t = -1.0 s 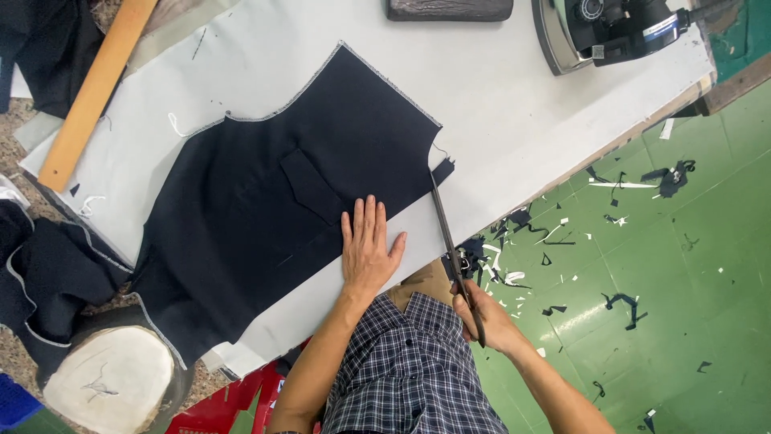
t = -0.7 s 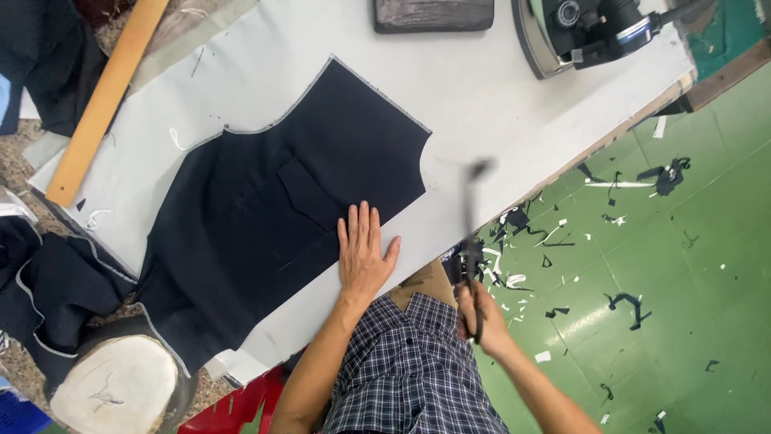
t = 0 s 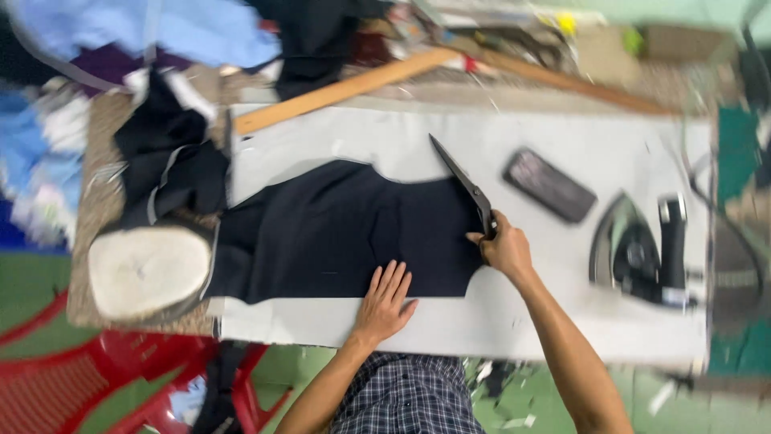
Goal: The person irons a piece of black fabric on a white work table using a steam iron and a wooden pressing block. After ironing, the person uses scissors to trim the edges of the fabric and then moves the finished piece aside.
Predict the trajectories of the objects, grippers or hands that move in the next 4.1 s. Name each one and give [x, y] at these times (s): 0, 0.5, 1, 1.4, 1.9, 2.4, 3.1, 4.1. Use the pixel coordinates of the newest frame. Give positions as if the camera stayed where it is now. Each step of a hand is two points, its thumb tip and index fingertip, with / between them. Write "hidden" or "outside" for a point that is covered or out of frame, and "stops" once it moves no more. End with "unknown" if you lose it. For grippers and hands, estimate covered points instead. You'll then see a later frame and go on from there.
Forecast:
large black tailor's scissors: [470, 193] [429, 109] [429, 140] stops
black fabric panel with pocket: [349, 235] [349, 235] [350, 241] [356, 235] [370, 284] outside outside [404, 280]
oval white-topped pressing block: [149, 271] [149, 271] [149, 271] [154, 274] [160, 269] [215, 295] [392, 298] hidden
left hand: [419, 299]/[412, 274] [404, 284]/[392, 267] [261, 317]/[248, 313] [144, 308]/[157, 313] [143, 296]/[158, 310] [191, 330]/[170, 326] [409, 301]/[386, 267] [350, 339]/[351, 339]
right hand: [467, 238]/[492, 215] [457, 134]/[447, 116] [445, 280]/[432, 266] [431, 291]/[428, 277] [464, 364]/[459, 360] outside outside [435, 195]/[437, 173]

